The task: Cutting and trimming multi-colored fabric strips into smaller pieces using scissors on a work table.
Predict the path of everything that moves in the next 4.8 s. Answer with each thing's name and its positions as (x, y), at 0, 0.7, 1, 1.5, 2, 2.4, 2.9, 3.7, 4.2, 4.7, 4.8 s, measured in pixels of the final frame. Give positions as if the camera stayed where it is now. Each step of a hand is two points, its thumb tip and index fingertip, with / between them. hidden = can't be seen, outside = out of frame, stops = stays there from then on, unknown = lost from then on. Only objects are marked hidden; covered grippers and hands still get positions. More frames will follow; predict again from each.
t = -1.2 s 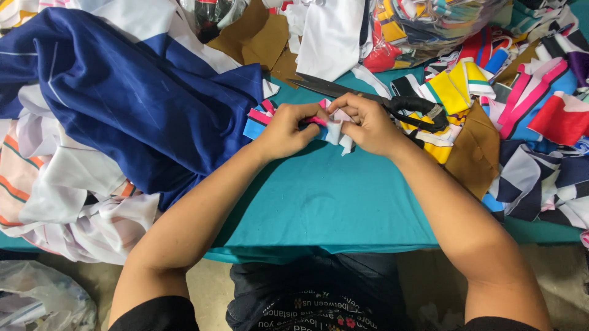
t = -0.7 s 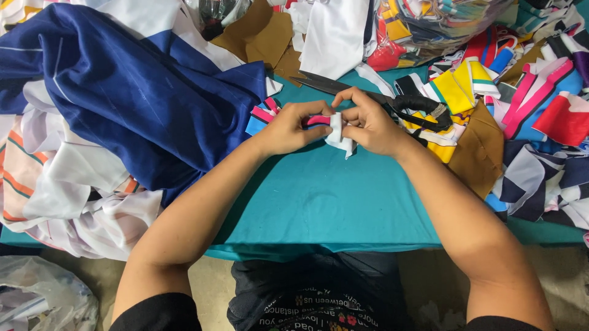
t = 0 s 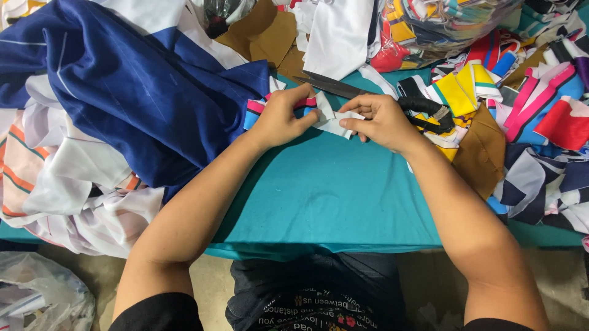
pink, black and blue striped fabric strip with white ends: (304, 112) (305, 118) (307, 121) (308, 118) (312, 120) (311, 120) (322, 112) (355, 100) (372, 100) (378, 97) (372, 94)
left hand: (316, 111)/(311, 109) (329, 124)/(333, 123) (332, 121)/(338, 117) (333, 118)/(332, 117) (334, 121)/(332, 125) (333, 115)/(328, 126) (330, 112)/(324, 122) (273, 135)/(260, 144) (268, 139)/(256, 147) (269, 134)/(258, 136) (260, 124)/(248, 127)
right hand: (343, 123)/(341, 113) (348, 108)/(349, 106) (344, 112)/(343, 107) (344, 110)/(344, 112) (345, 110)/(343, 113) (335, 118)/(336, 117) (373, 87)/(370, 94) (464, 52)/(462, 58) (491, 51)/(486, 50) stops

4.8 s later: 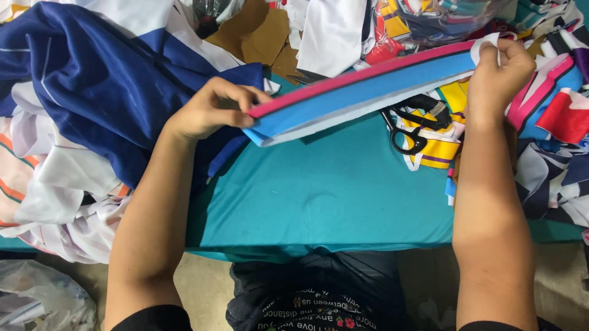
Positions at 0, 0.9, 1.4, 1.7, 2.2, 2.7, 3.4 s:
pink, black and blue striped fabric strip with white ends: (368, 90) (376, 93) (376, 94) (379, 92) (379, 98) (383, 98) (314, 128)
left hand: (254, 124)/(242, 128) (273, 144)/(269, 129) (270, 144)/(262, 135) (272, 138)/(265, 133) (282, 142)/(280, 127) (277, 141)/(279, 143) (273, 141)/(280, 138)
right hand: (486, 44)/(484, 42) (488, 42)/(487, 40) (487, 41)/(484, 39) (487, 42)/(483, 41) (489, 44)/(487, 41) (490, 42)/(494, 36) (343, 99)/(343, 87)

